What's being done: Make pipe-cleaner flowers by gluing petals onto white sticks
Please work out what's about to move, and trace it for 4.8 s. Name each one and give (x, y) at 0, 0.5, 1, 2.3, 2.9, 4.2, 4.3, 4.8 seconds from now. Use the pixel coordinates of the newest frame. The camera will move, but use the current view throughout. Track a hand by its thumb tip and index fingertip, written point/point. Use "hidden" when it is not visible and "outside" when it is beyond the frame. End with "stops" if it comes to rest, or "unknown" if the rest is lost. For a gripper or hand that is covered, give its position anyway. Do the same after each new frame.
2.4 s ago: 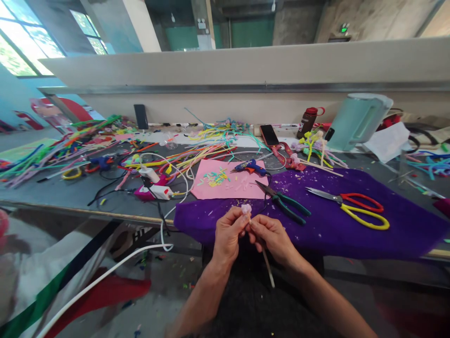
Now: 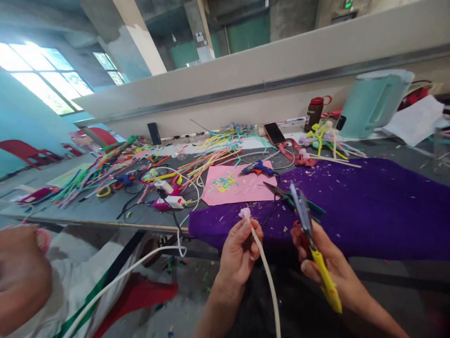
pale pink pipe-cleaner flower on white stick: (262, 251) (272, 249) (275, 252) (238, 257) (260, 236) (264, 247) stops
scissors with red and yellow handles: (311, 244) (284, 251) (283, 248) (283, 246) (289, 239) (284, 248) stops
left hand: (250, 224)/(256, 226) (260, 228)/(261, 232) (263, 231)/(267, 236) (242, 260)/(248, 254) (253, 241)/(259, 233) (258, 229)/(261, 234) stops
right hand: (301, 256)/(297, 217) (284, 262)/(284, 227) (282, 258)/(283, 224) (290, 263)/(282, 230) (295, 253)/(289, 224) (288, 262)/(281, 229) stops

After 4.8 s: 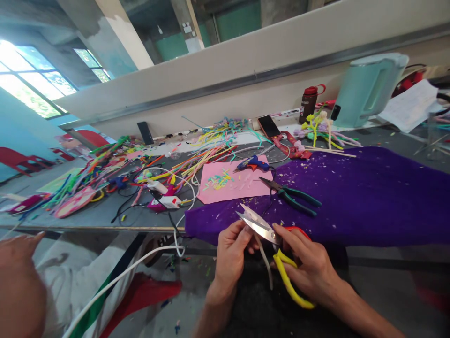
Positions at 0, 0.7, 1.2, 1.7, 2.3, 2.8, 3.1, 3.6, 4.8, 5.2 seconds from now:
pale pink pipe-cleaner flower on white stick: (259, 244) (258, 243) (257, 243) (252, 242) (253, 255) (256, 257) stops

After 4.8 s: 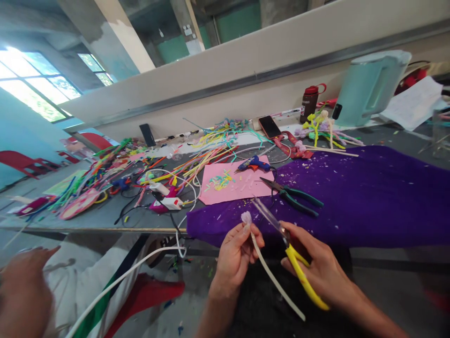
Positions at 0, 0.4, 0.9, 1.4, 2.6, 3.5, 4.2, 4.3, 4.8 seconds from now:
pale pink pipe-cleaner flower on white stick: (260, 257) (260, 258) (259, 256) (258, 256) (261, 236) (264, 249) (256, 242) stops
scissors with red and yellow handles: (288, 244) (280, 246) (280, 247) (281, 247) (282, 228) (297, 254) (280, 251) stops
left hand: (250, 227)/(256, 233) (250, 229)/(256, 235) (250, 228)/(256, 235) (249, 229)/(257, 235) (257, 230)/(266, 232) (250, 228)/(253, 227) stops
right hand: (287, 259)/(282, 227) (283, 260)/(277, 230) (284, 259)/(277, 231) (285, 262)/(278, 231) (266, 243)/(267, 220) (289, 266)/(285, 232) (279, 264)/(276, 233) stops

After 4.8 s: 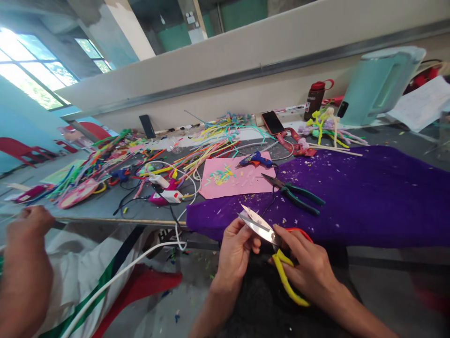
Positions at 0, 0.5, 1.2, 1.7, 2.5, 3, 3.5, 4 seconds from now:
pale pink pipe-cleaner flower on white stick: (257, 237) (259, 241) (263, 259) (266, 256) (270, 255) (264, 258) stops
scissors with red and yellow handles: (278, 246) (292, 251) (286, 248) (286, 246) (284, 249) (284, 249) (283, 247) (290, 244)
left hand: (254, 224)/(254, 224) (248, 221)/(251, 228) (250, 222)/(253, 228) (251, 224)/(253, 230) (249, 222)/(252, 228) (250, 226)/(253, 231) stops
right hand: (277, 257)/(276, 227) (290, 264)/(286, 233) (295, 257)/(281, 231) (296, 257)/(282, 232) (286, 262)/(281, 233) (284, 262)/(280, 234) (287, 259)/(281, 232) (287, 259)/(284, 230)

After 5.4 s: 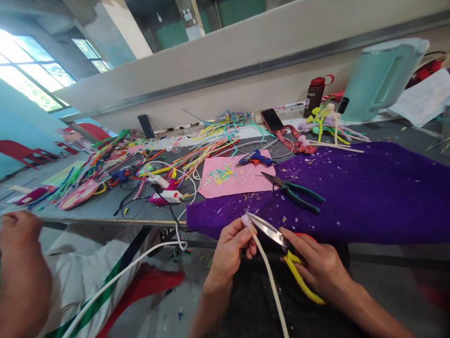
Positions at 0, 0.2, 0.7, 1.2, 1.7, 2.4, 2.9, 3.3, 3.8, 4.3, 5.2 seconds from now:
pale pink pipe-cleaner flower on white stick: (265, 259) (264, 249) (257, 255) (257, 247) (257, 247) (256, 245) (258, 242) (259, 242) (256, 234) (257, 235) (249, 256)
left hand: (253, 228)/(255, 233) (249, 224)/(252, 229) (249, 224)/(246, 229) (251, 227)/(250, 228) (252, 228)/(253, 228) (251, 225)/(251, 228) (249, 225)/(250, 226) (247, 225)/(249, 224) (247, 226)/(250, 226) (249, 225)/(251, 225) (245, 224)/(246, 229)
right hand: (293, 257)/(283, 231) (291, 258)/(287, 229) (287, 263)/(283, 234) (287, 262)/(281, 234) (288, 261)/(282, 233) (289, 260)/(285, 233) (289, 266)/(284, 237) (289, 264)/(284, 237) (288, 263)/(282, 235) (288, 262)/(282, 236) (282, 262)/(276, 231)

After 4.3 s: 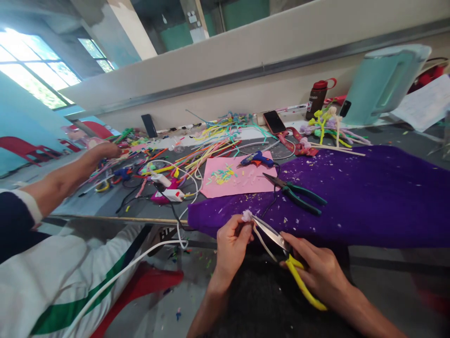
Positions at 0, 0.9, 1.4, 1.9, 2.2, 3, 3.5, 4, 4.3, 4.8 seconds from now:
pale pink pipe-cleaner flower on white stick: (258, 235) (250, 255) (233, 251) (238, 256) (236, 254) (245, 243) (246, 242) (250, 221) (252, 222) (255, 223)
scissors with red and yellow handles: (288, 252) (283, 245) (283, 251) (283, 250) (284, 252) (287, 256) (288, 254) (298, 250) stops
left hand: (251, 224)/(252, 224) (247, 223)/(248, 229) (240, 220)/(239, 229) (238, 221)/(240, 231) (238, 222)/(240, 232) (245, 225)/(250, 228) (246, 225)/(250, 227) (249, 228)/(254, 233) (249, 229)/(256, 233) (251, 231)/(259, 231)
right hand: (288, 263)/(283, 237) (282, 262)/(277, 231) (283, 266)/(278, 236) (283, 267)/(279, 237) (285, 267)/(280, 237) (284, 269)/(283, 240) (287, 267)/(284, 238) (298, 262)/(293, 233) (301, 260)/(295, 234) (305, 258)/(295, 234)

